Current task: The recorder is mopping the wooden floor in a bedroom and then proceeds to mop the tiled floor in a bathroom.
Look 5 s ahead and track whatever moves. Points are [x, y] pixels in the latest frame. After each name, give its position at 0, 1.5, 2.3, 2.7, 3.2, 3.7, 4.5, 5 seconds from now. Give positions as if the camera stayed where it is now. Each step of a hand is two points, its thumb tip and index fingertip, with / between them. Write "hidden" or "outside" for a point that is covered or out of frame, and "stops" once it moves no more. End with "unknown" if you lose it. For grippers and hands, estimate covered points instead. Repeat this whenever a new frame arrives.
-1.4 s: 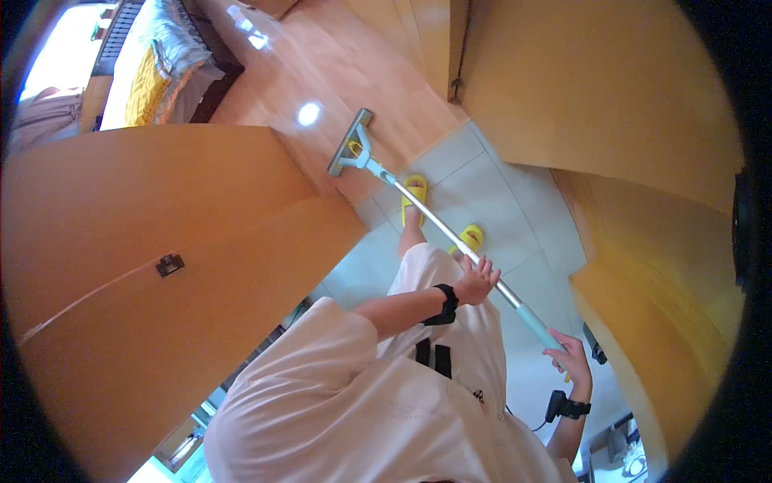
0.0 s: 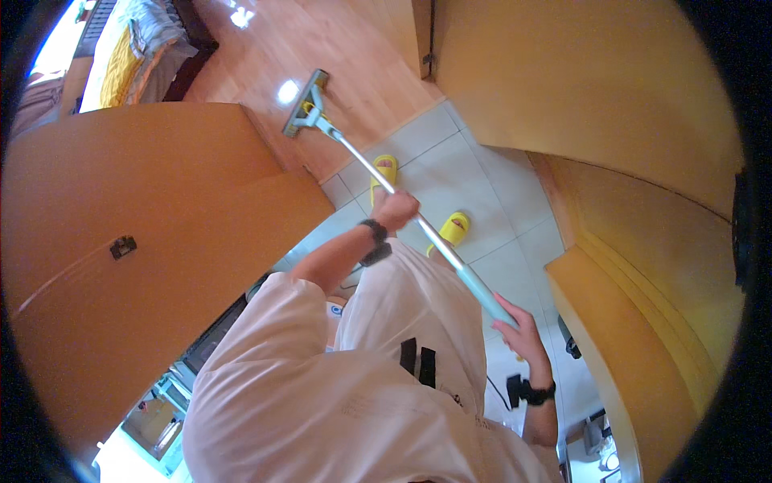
mint-green sponge mop with silver pole: [408, 209] [441, 252] [530, 373] [492, 415] [508, 430] [560, 423] [574, 426] outside
left hand: [409, 213]/[409, 212] [439, 249]/[437, 247] [527, 346]/[528, 344] [500, 375]/[499, 372] [505, 388]/[503, 387] [527, 381]/[524, 382] [534, 382]/[533, 383] [499, 439]/[495, 441]
right hand: [496, 327]/[498, 298] [521, 403]/[530, 380] [635, 442]/[639, 427] [620, 467]/[622, 452] unknown

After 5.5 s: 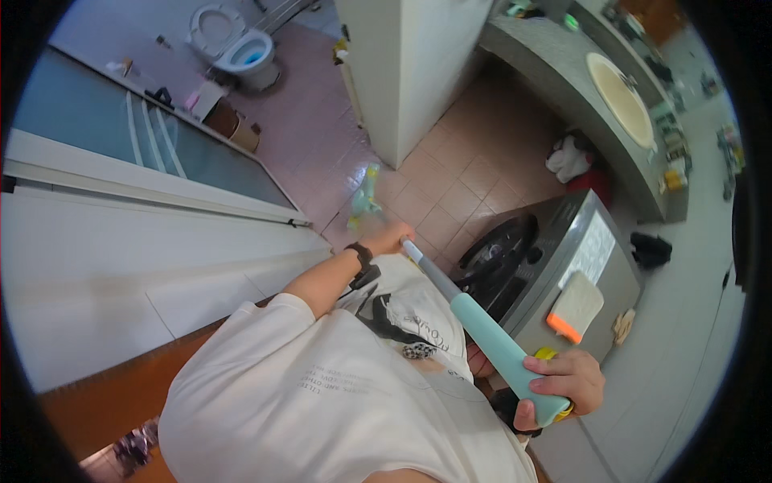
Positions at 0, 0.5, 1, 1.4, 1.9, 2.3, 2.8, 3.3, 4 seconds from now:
mint-green sponge mop with silver pole: [416, 256] [410, 50] [365, 5] outside outside outside outside [327, 0] outside
left hand: [407, 249]/[406, 246] [407, 108]/[405, 107] [365, 53]/[362, 54] [351, 41]/[349, 42] [357, 36]/[359, 35] [357, 25]/[360, 24] [359, 11]/[363, 10] [343, 9]/[341, 10] [343, 5]/[344, 5]
right hand: [519, 391]/[533, 382] outside outside outside outside outside outside outside [419, 16]/[422, 17]

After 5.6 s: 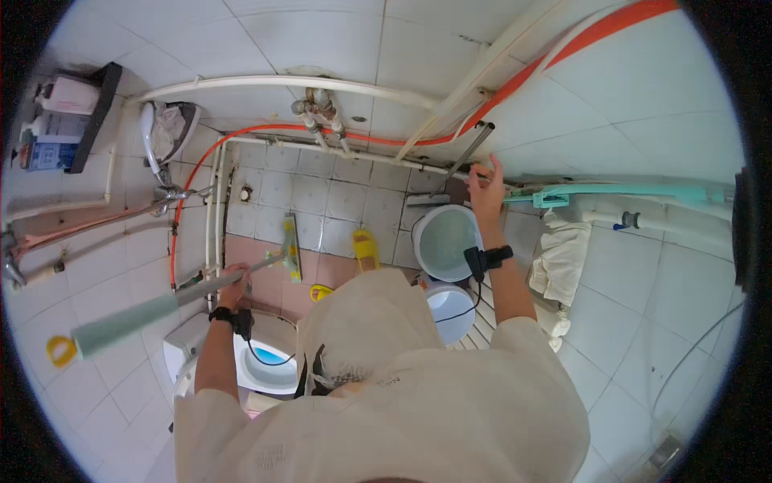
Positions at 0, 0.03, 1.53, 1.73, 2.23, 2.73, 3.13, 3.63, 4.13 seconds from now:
mint-green sponge mop with silver pole: [211, 285] [214, 280] [391, 277] [393, 283] [380, 282] [376, 292] [372, 297] [351, 290] [351, 295]
left hand: [252, 270]/[251, 266] [253, 268]/[252, 265] [181, 189]/[177, 182] [182, 186]/[180, 186] [240, 227]/[236, 211] [361, 282]/[363, 274] [354, 276]/[353, 274] [336, 273]/[334, 271] [342, 281]/[340, 281]
right hand: [479, 175]/[496, 159] [478, 174]/[495, 157] [541, 357]/[547, 348] [531, 377]/[543, 360] [512, 370]/[521, 361] [494, 388]/[501, 384] [479, 382]/[485, 377] [447, 397]/[452, 393] [446, 408]/[451, 404]

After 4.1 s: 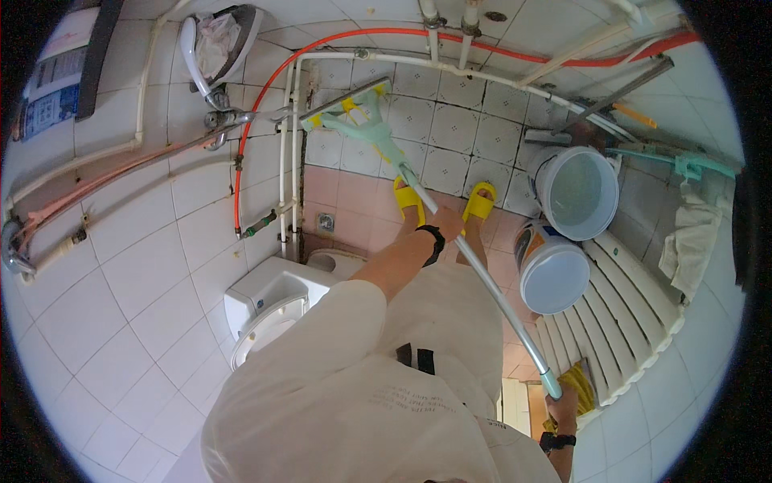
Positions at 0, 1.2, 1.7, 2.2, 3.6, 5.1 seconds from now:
mint-green sponge mop with silver pole: [463, 248] [451, 237] [455, 234] [452, 236] [454, 245] [443, 235]
left hand: [451, 229]/[448, 228] [432, 224]/[431, 221] [433, 220]/[433, 218] [431, 221]/[429, 222] [441, 244]/[438, 236] [427, 223]/[427, 218]
right hand: [550, 396]/[556, 391] [577, 370]/[584, 365] [595, 365]/[601, 357] [600, 359]/[608, 352] [580, 381]/[588, 369] [530, 376]/[541, 369]

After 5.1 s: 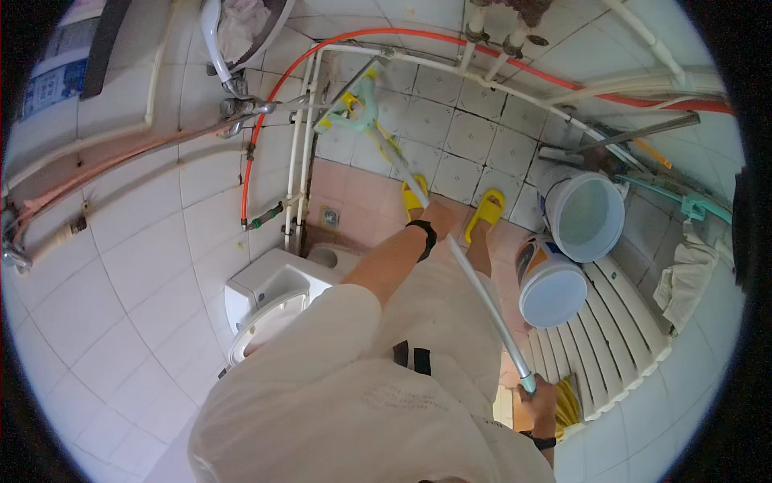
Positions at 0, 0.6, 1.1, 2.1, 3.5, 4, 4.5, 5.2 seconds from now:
mint-green sponge mop with silver pole: [454, 246] [453, 248] [454, 250] [436, 259] [503, 262] [497, 251] [515, 256] [487, 264]
left hand: [438, 232]/[438, 227] [444, 237]/[444, 233] [448, 237]/[446, 235] [421, 247]/[422, 236] [493, 250]/[491, 246] [483, 238]/[482, 231] [499, 245]/[497, 242] [448, 247]/[443, 242]
right hand: [524, 387]/[533, 381] [509, 402]/[517, 398] [505, 403]/[512, 401] [525, 392]/[533, 388] [576, 420]/[584, 418] [612, 359]/[621, 353] [634, 357]/[638, 349] [593, 326]/[596, 321]

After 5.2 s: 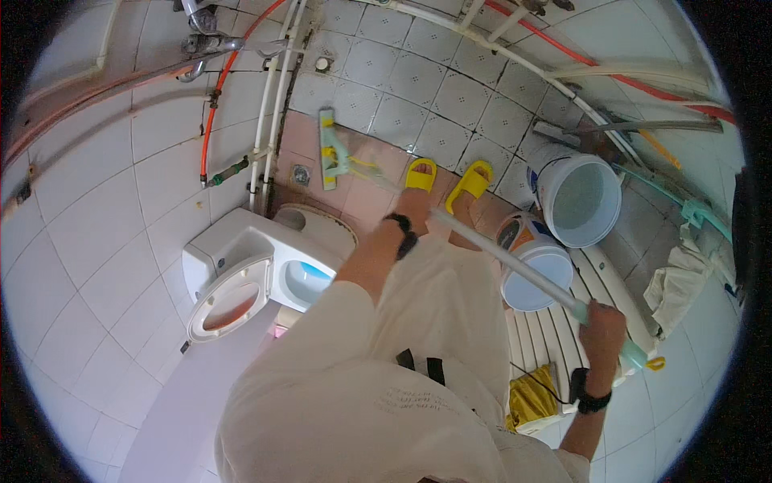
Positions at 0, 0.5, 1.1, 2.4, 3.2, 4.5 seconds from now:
mint-green sponge mop with silver pole: [476, 239] [472, 258] [551, 234] [537, 212] [483, 245] [507, 228]
left hand: [431, 215]/[426, 209] [433, 237]/[432, 223] [478, 184]/[484, 159] [278, 57]/[238, 38] [401, 189]/[406, 187] [440, 204]/[445, 216]
right hand: [589, 322]/[593, 317] [588, 373]/[594, 369] [618, 368]/[624, 363] [549, 234]/[562, 235] [561, 379]/[572, 395] [536, 277]/[561, 281]

